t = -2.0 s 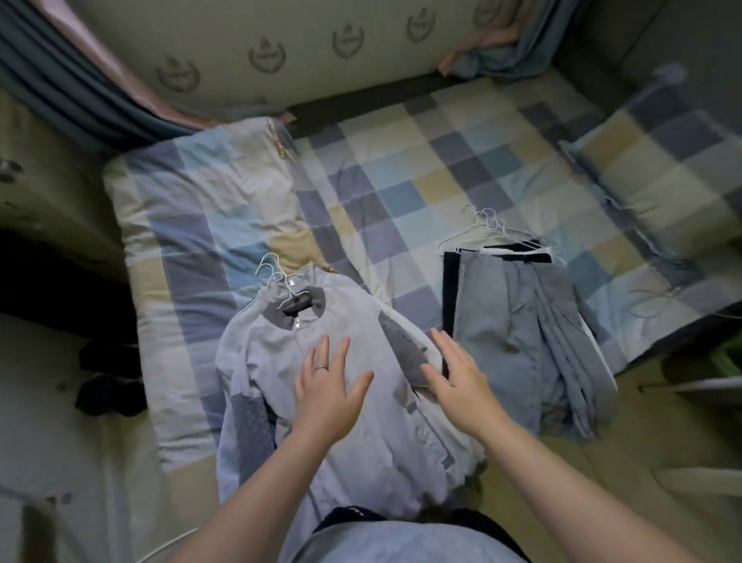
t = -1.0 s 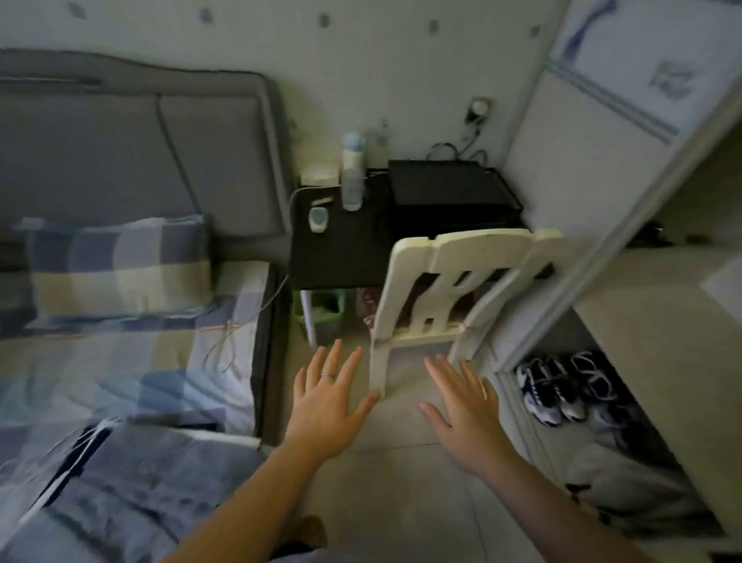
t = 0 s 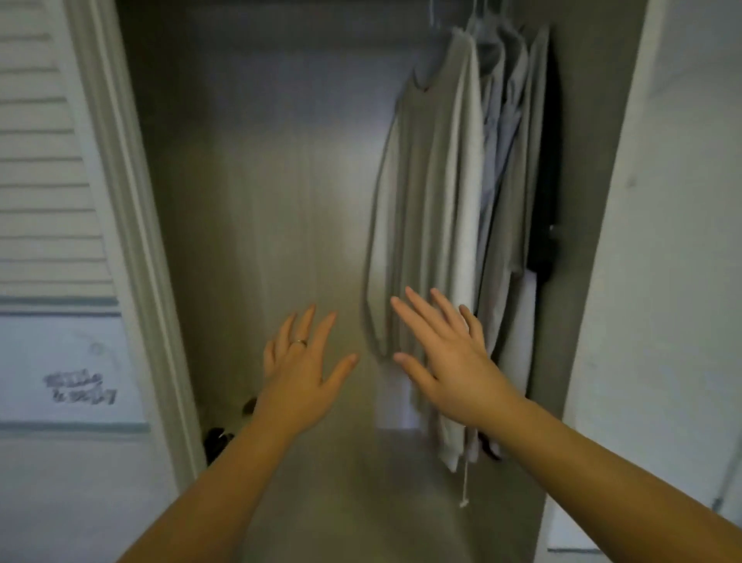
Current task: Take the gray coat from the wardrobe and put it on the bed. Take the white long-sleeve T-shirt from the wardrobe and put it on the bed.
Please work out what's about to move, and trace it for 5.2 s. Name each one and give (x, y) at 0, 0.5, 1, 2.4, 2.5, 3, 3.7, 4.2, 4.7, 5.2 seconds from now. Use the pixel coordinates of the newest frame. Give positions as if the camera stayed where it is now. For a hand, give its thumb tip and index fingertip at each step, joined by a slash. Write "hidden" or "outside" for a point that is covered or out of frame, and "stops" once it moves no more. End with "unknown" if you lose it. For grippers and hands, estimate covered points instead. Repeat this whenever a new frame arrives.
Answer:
white long-sleeve sweatshirt on hanger: (427, 232) (427, 232) (455, 181) (509, 167) (533, 177) outside hidden hidden hidden hidden
left hand: (352, 354)/(334, 309) (399, 179)/(393, 143) (425, 98)/(422, 70) (425, 39)/(409, 6) (442, 27)/outside outside unknown
right hand: (399, 352)/(396, 295) (419, 148)/(419, 100) (438, 58)/(458, 21) outside outside unknown

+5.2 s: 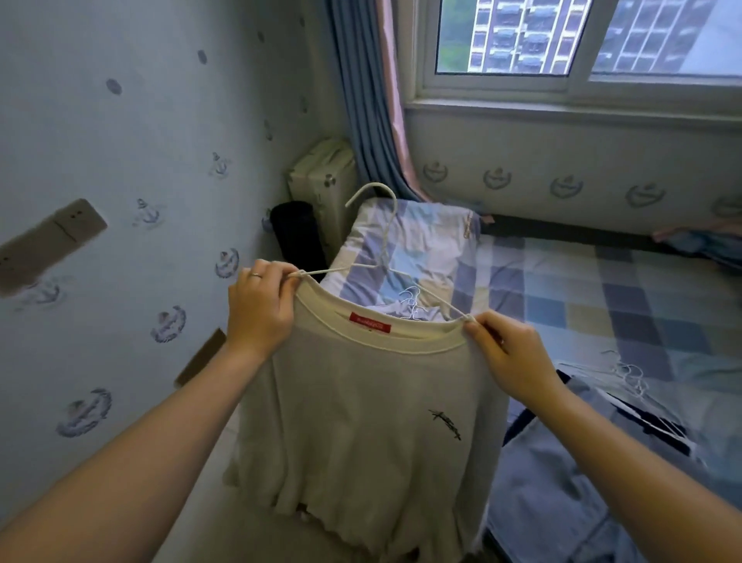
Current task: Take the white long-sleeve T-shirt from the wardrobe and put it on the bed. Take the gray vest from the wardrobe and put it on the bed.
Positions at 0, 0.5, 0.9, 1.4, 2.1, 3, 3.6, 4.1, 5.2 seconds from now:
white long-sleeve sweatshirt on hanger: (371, 430) (380, 431) (374, 472) (384, 440) stops
left hand: (293, 275)/(294, 276) (332, 286)/(333, 290) (349, 319)/(351, 317) (374, 316)/(371, 303) (448, 357)/(452, 332) outside unknown
right hand: (468, 324)/(466, 332) (444, 322)/(445, 326) (439, 340)/(438, 342) (422, 338)/(440, 327) (474, 375)/(501, 362) unknown

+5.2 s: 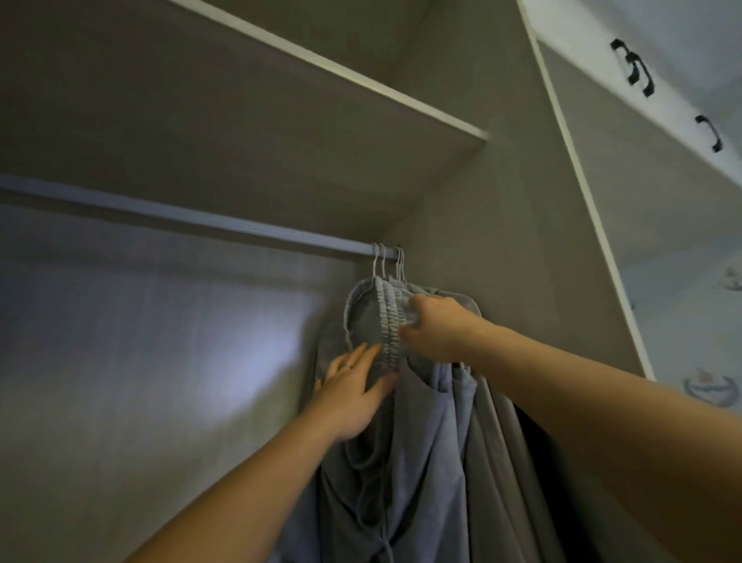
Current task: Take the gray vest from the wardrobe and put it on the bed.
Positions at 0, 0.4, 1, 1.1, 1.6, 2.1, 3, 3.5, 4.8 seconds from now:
light gray elastic-waist shorts on hanger: (400, 435) (390, 428) (367, 421) (369, 421) (630, 478) hidden hidden hidden hidden
left hand: (394, 370)/(378, 338) (397, 375)/(393, 343) (361, 360)/(359, 328) (353, 348)/(348, 316) (443, 284)/(436, 268) unknown
right hand: (402, 325)/(405, 299) (400, 315)/(414, 310) (389, 276)/(387, 279) (401, 271)/(395, 276) (692, 204)/(688, 223) unknown

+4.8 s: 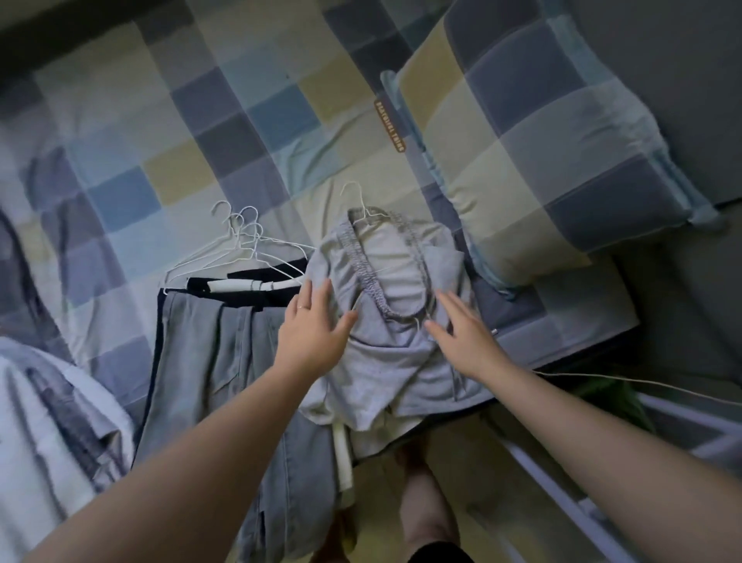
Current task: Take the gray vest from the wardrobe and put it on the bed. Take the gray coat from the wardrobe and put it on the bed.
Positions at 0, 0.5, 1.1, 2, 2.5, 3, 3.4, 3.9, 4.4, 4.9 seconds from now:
left hand: (351, 307)/(324, 276) (236, 460)/(220, 380) outside unknown
right hand: (425, 319)/(434, 289) (331, 454)/(359, 388) outside unknown

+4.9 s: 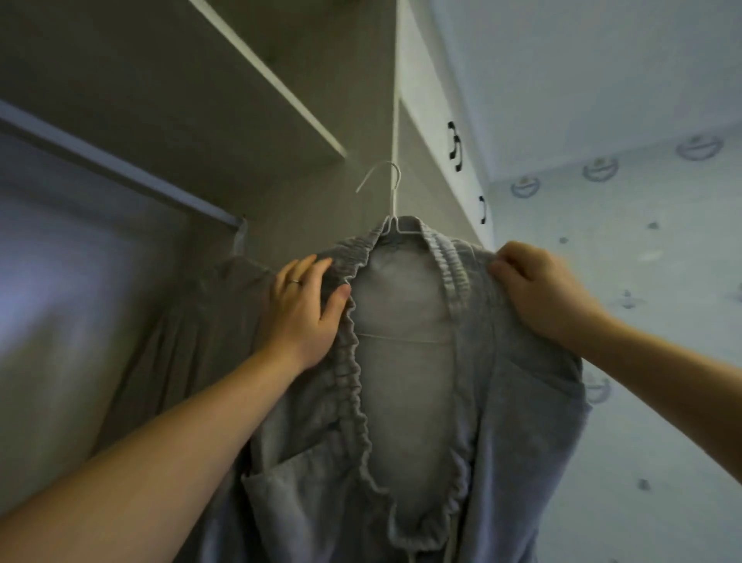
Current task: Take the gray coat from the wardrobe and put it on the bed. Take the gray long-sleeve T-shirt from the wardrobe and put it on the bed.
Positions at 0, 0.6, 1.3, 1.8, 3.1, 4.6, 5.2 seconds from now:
gray drawstring shorts on hanger: (417, 418) outside hidden hidden hidden hidden hidden
left hand: (344, 284)/(327, 267) outside unknown
right hand: (489, 261)/(489, 273) outside unknown

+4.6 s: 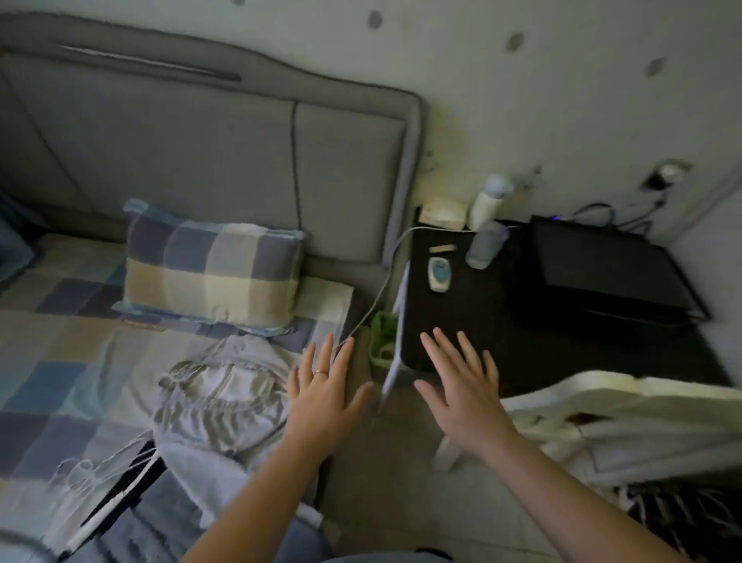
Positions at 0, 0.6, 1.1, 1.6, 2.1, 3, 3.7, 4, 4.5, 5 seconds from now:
left hand: (373, 378)/(347, 333) outside unknown
right hand: (419, 374)/(425, 329) outside unknown

